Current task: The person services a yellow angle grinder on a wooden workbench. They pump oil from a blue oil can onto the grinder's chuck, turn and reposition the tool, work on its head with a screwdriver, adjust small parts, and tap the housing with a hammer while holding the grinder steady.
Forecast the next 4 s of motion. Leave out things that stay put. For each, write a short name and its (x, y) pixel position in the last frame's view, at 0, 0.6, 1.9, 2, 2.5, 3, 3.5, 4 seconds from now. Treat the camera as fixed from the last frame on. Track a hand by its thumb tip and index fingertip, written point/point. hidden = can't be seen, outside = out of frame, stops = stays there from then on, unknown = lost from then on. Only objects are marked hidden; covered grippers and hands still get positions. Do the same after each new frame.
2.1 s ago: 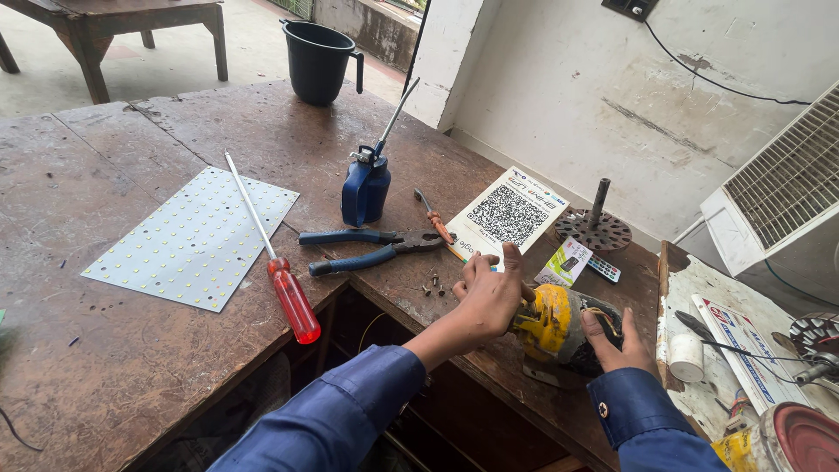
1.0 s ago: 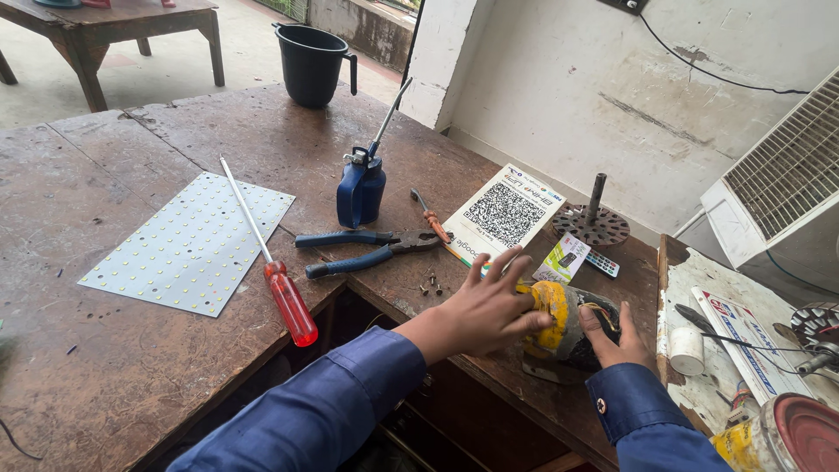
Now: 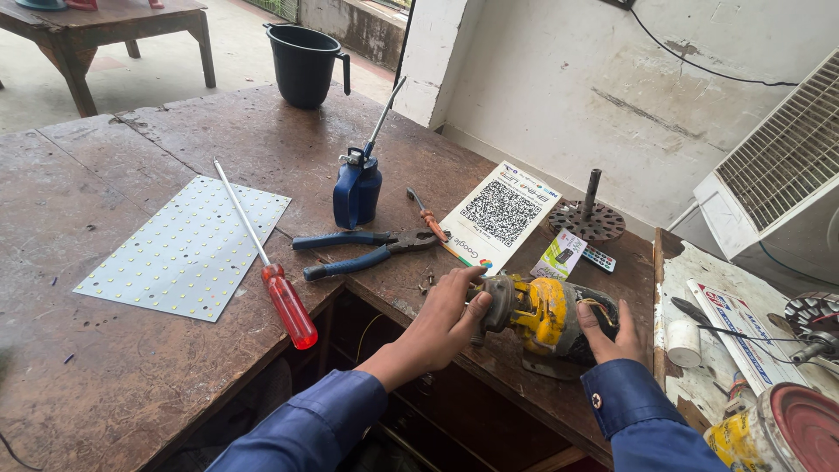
left hand: (487, 298)/(483, 268) (470, 299)/(472, 272) (478, 294)/(464, 268) (477, 294)/(465, 268) (479, 281)/(464, 266) (505, 276)/(485, 252) (503, 282)/(483, 254) (499, 275)/(478, 253)
right hand: (580, 309)/(624, 303) (590, 307)/(593, 314) (570, 368)/(604, 321) (568, 368)/(605, 319) (566, 369)/(604, 316) (579, 372)/(607, 318) (572, 378)/(603, 324) (570, 375)/(606, 321)

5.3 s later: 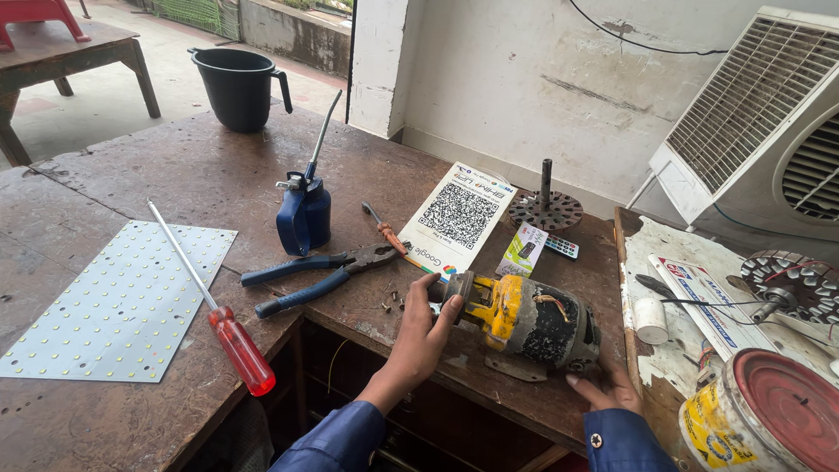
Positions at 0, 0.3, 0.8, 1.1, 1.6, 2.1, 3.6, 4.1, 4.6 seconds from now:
left hand: (455, 298)/(435, 275) (457, 298)/(438, 276) (458, 297)/(439, 274) (457, 298)/(437, 273) (435, 290)/(433, 288) (437, 294)/(434, 291) (438, 306)/(437, 306) (442, 304)/(441, 305) (488, 273)/(446, 280)
right hand: (571, 377)/(593, 342) (616, 354)/(608, 340) (616, 351)/(612, 344) (608, 348)/(604, 332) (608, 342)/(600, 337) (598, 335)/(595, 332) (601, 338)/(597, 339) (589, 304)/(567, 303) (588, 328)/(581, 282)

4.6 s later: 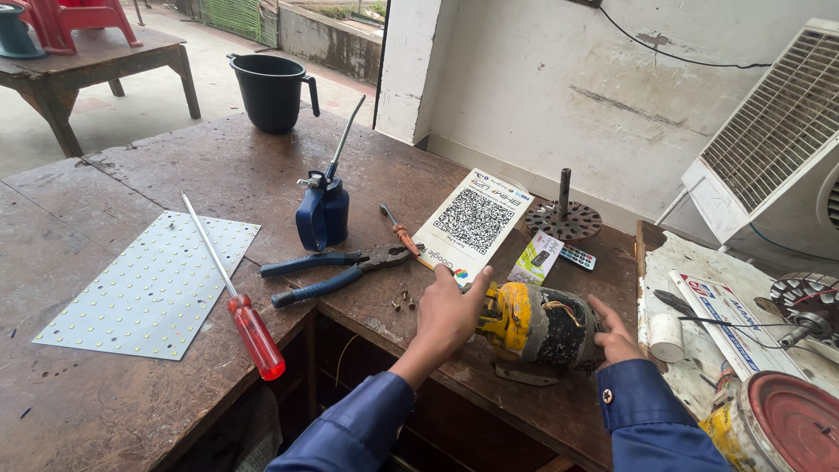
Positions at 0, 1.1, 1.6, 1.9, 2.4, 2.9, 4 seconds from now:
left hand: (485, 273)/(447, 279) (488, 276)/(475, 288) (483, 270)/(471, 280) stops
right hand: (590, 335)/(586, 289) (598, 359)/(602, 318) (594, 349)/(595, 316) (594, 339)/(594, 313) (593, 333)/(591, 309) (590, 338)/(592, 313) (588, 339)/(593, 310)

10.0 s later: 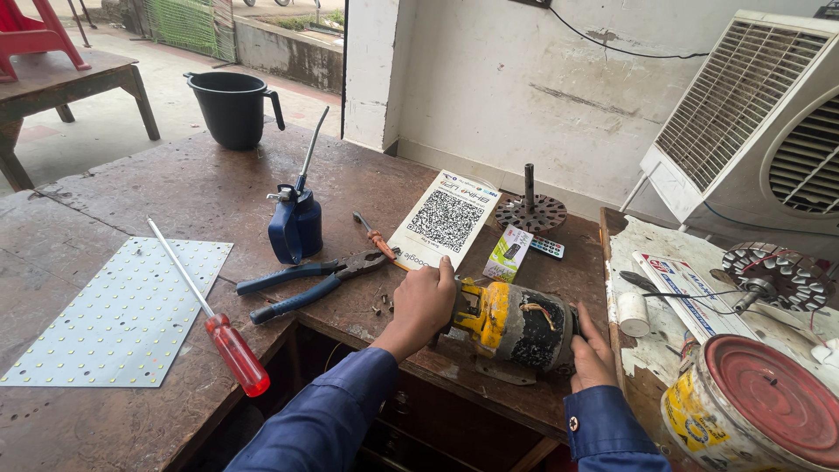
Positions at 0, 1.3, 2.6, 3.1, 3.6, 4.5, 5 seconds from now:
yellow and grey grinder motor: (511, 323) (511, 322) (497, 323) (499, 325) (492, 328) (484, 323) (483, 318)
left hand: (448, 258)/(443, 292) (457, 341)/(445, 276) (453, 372)/(413, 308) (487, 384)/(433, 336) (488, 396)/(429, 334) (508, 395)/(459, 343) (509, 387)/(463, 341)
right hand: (571, 336)/(577, 304) (575, 335)/(577, 301) (597, 311)/(578, 306) (540, 332)/(549, 308) (533, 319)/(566, 271) (479, 325)/(497, 269) (480, 328)/(497, 263)

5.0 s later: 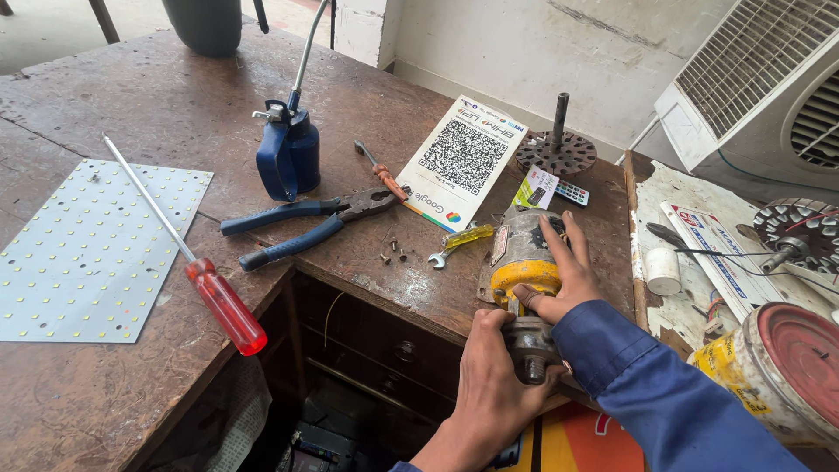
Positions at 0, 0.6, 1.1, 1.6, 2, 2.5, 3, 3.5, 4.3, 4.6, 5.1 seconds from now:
yellow and grey grinder motor: (527, 286) (543, 279) (548, 292) (556, 286) (557, 278) (559, 277) (565, 279) (566, 283) (549, 273) (533, 265) (531, 264)
left hand: (560, 371)/(509, 316) (590, 375)/(559, 329) (510, 322)/(568, 259) (507, 316)/(569, 223) (541, 329)/(550, 226) (530, 325)/(541, 228) (550, 325)/(541, 240) (519, 339)/(555, 245) (548, 386)/(561, 291) (553, 403)/(566, 332) (526, 399)/(538, 362)
right hand: (516, 293)/(543, 219) (544, 298)/(581, 237) (559, 294)/(576, 242) (595, 312)/(592, 267) (597, 313)/(619, 288) (561, 338)/(635, 297) (562, 345)/(634, 307) (565, 341)/(635, 313) (546, 263)/(578, 263) (511, 273)/(576, 260) (495, 286)/(575, 229)

